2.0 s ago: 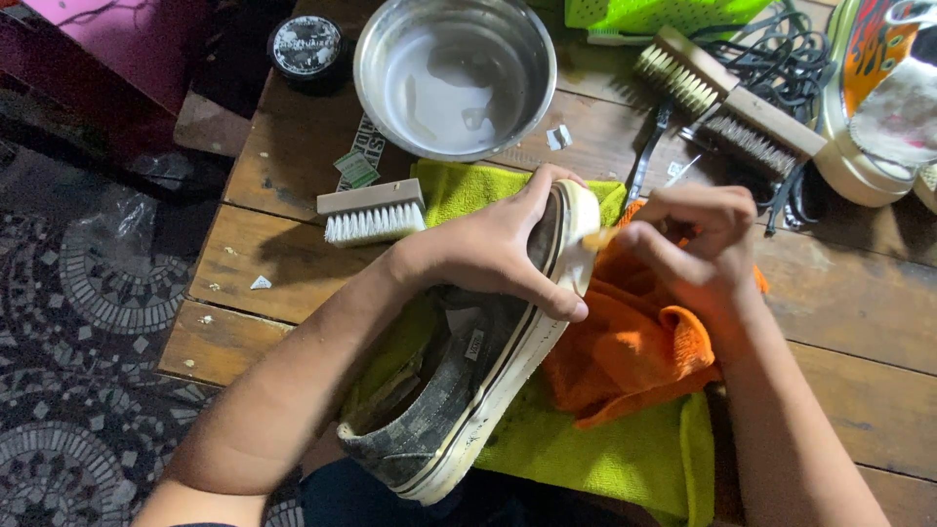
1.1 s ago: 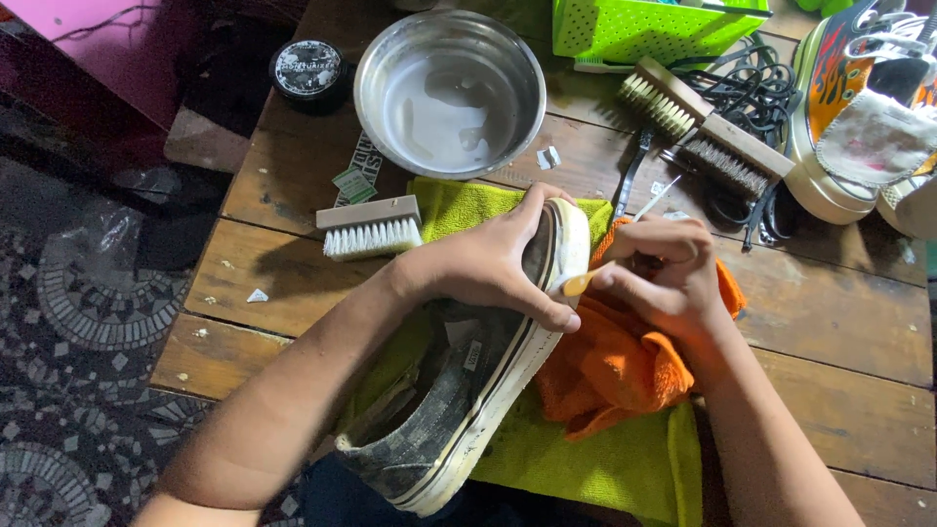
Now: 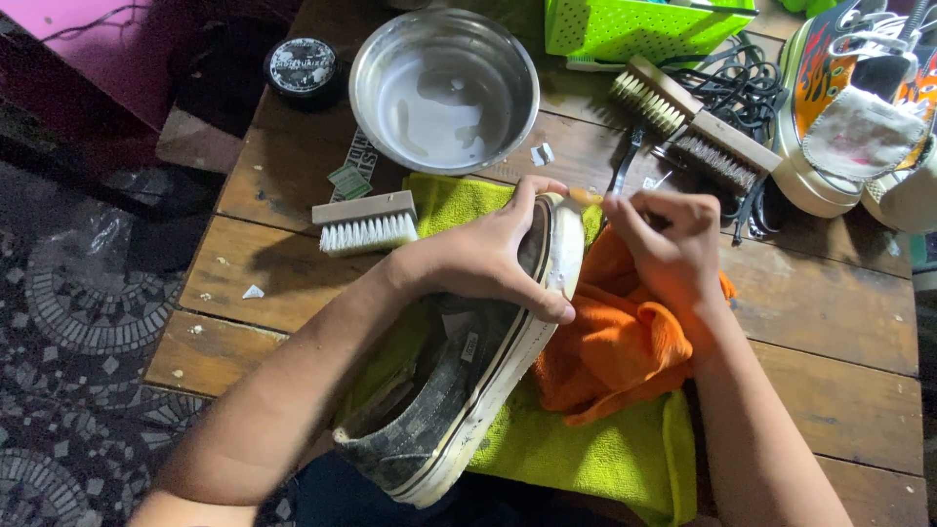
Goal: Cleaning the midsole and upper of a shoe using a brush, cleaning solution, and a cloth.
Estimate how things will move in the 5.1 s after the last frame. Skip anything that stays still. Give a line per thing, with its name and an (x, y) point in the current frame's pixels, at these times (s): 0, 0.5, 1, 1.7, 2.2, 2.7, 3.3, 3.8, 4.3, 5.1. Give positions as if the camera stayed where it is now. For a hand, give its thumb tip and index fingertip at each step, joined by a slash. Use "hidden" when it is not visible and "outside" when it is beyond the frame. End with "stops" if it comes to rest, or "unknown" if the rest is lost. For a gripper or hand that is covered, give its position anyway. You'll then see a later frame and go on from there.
wooden toothbrush: (608, 202) (606, 199) (608, 206) (607, 234) (613, 242) (606, 243) (594, 277) (595, 279) (596, 283) (594, 273)
left hand: (571, 326)/(562, 197) (571, 322)/(560, 198) (571, 330)/(566, 209) (567, 322)/(565, 210) (563, 324)/(570, 212) (563, 319)/(570, 210) (563, 318)/(570, 211) (562, 321)/(570, 213) (544, 317)/(569, 209) (553, 317)/(569, 208)
right hand: (608, 198)/(616, 230) (607, 193)/(619, 225) (609, 196)/(628, 234) (602, 232)/(627, 243) (610, 237)/(644, 252) (603, 240)/(630, 248) (588, 277)/(634, 279) (587, 275)/(625, 284) (586, 279)/(617, 287) (590, 273)/(625, 279)

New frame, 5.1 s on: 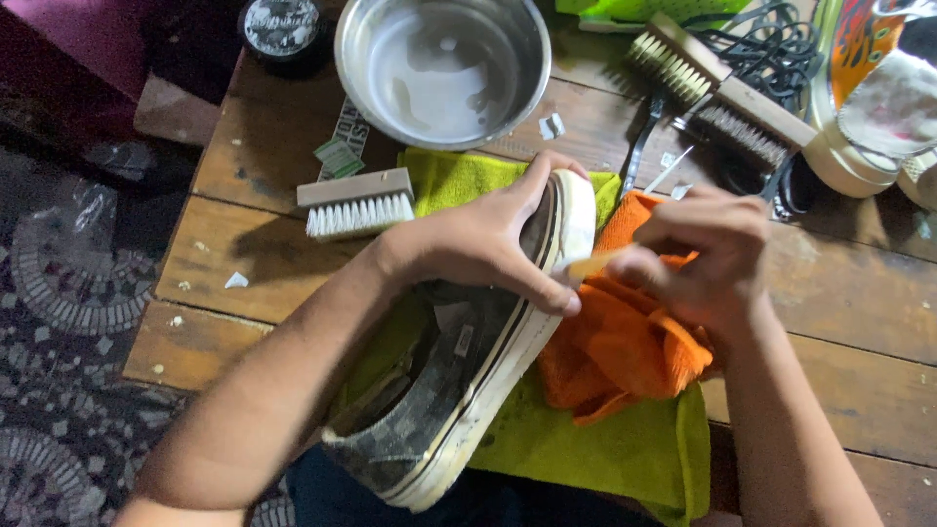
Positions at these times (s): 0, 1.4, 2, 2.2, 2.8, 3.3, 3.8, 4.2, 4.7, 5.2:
wooden toothbrush: (609, 262) (614, 223) (616, 210) (619, 199) (620, 196) (610, 219) (608, 236) (607, 240) (614, 202) (617, 217)
right hand: (607, 263)/(643, 268) (610, 226)/(635, 234) (608, 202)/(632, 228) (616, 189)/(644, 226) (620, 186)/(652, 237) (602, 216)/(640, 235) (601, 236)/(631, 243) (601, 238)/(620, 248) (605, 194)/(640, 226) (614, 217)/(643, 246)

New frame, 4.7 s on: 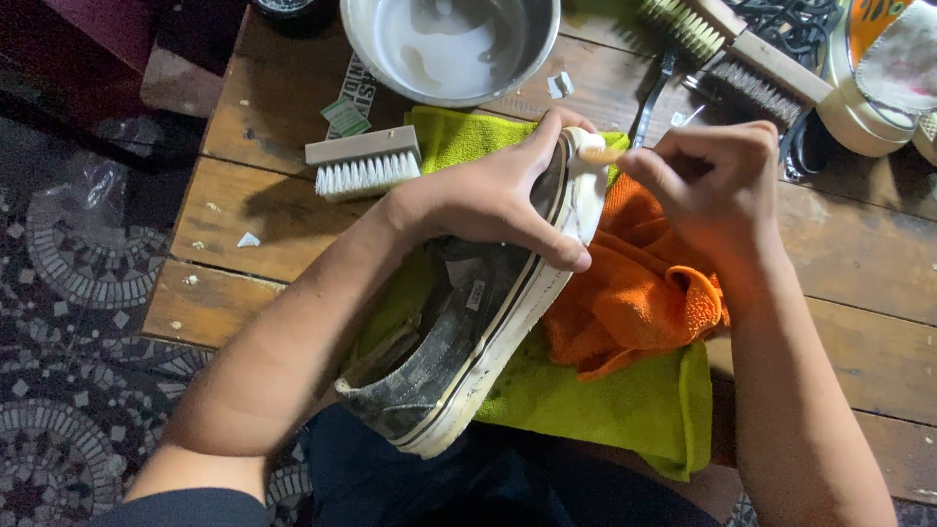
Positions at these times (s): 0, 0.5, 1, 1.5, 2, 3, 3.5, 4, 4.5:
wooden toothbrush: (621, 158) (623, 172) (618, 187) (617, 218) (612, 206) (629, 175) (624, 184) (659, 152) (625, 141)
orange microfiber cloth: (635, 287) (635, 287) (635, 287) (635, 287) (635, 287) (635, 287) (635, 287) (635, 287) (661, 269)
right hand: (612, 150)/(646, 184) (620, 172)/(650, 203) (616, 184)/(641, 208) (609, 220)/(628, 239) (602, 205)/(622, 232) (620, 165)/(657, 206) (622, 181)/(670, 207) (671, 144)/(673, 137) (697, 275)/(707, 253)

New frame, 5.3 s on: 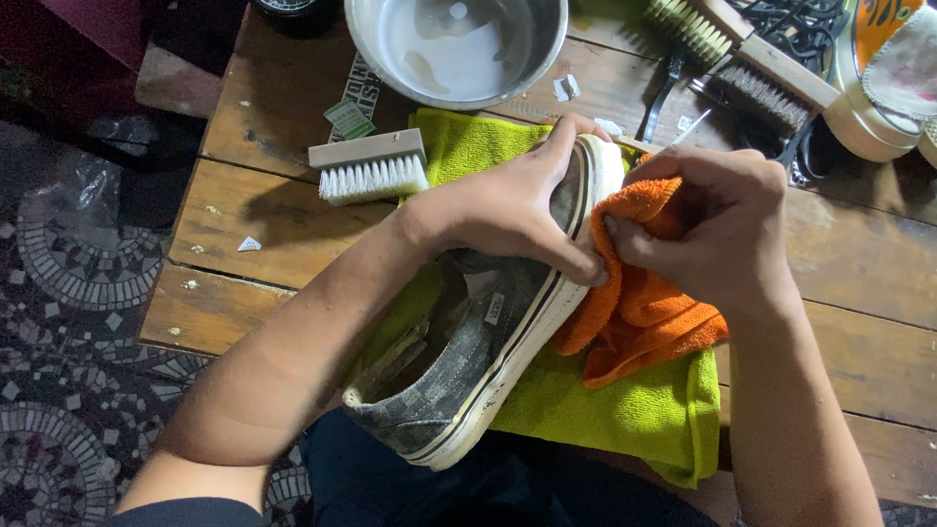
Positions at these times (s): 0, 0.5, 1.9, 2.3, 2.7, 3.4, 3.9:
left hand: (597, 282)/(605, 149) (597, 285)/(609, 150) (598, 293)/(612, 163) stops

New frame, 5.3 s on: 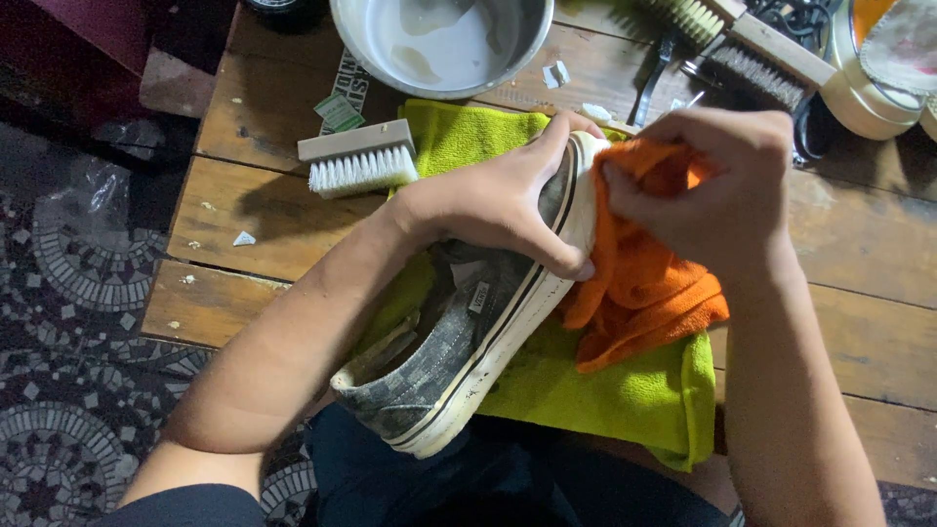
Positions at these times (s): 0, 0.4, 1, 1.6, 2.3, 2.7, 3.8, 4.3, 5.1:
dark checkered slip-on shoe: (474, 302) (471, 302) (482, 323) (481, 332) (478, 331) (476, 327) (478, 322) (475, 312) (480, 277)
orange microfiber cloth: (644, 261) (660, 233) (659, 246) (653, 279) (641, 288) (644, 289) (626, 268) (645, 234) (648, 236)
left hand: (579, 271)/(601, 149) (578, 280)/(606, 126) (599, 308)/(611, 88) (601, 310)/(619, 82) (597, 308)/(617, 94) (590, 145)/(622, 113) (575, 115)/(580, 102) (592, 108)/(577, 130) (607, 154)/(595, 112)
right hand: (614, 166)/(635, 162) (666, 110)/(677, 112) (620, 112)/(627, 124) (619, 147)/(615, 162) (636, 162)/(597, 169) (606, 161)/(590, 160) (613, 213)/(571, 238) (598, 288)/(563, 294) (567, 214)/(583, 207)

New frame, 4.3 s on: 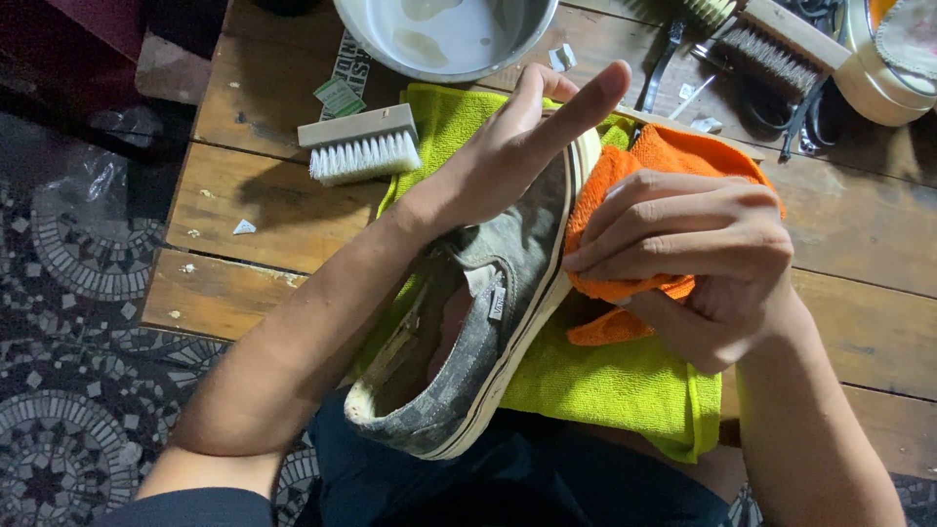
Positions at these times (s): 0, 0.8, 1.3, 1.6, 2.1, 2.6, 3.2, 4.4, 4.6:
dark checkered slip-on shoe: (480, 300) (484, 265) (475, 255) (472, 257) (470, 259) (471, 264) (473, 291) (478, 295) (483, 291)
orange microfiber cloth: (659, 220) (659, 223) (660, 179) (651, 205) (642, 252) (662, 261) (669, 262) (654, 250) (664, 230)
left hand: (608, 86)/(586, 114) (617, 138)/(604, 96) (597, 131)/(594, 93) (585, 128)/(592, 96) (587, 126)/(595, 92) (570, 175)/(600, 95) (597, 227)/(620, 97) (620, 238)/(608, 68) (624, 162)/(613, 98)
right hand: (609, 275)/(572, 282) (576, 200)/(592, 193) (579, 204)/(579, 207) (520, 266)/(501, 267) (480, 369)/(496, 356) (603, 182)/(577, 190) (618, 165)/(611, 168) (642, 162)/(614, 153) (676, 124)/(646, 120)

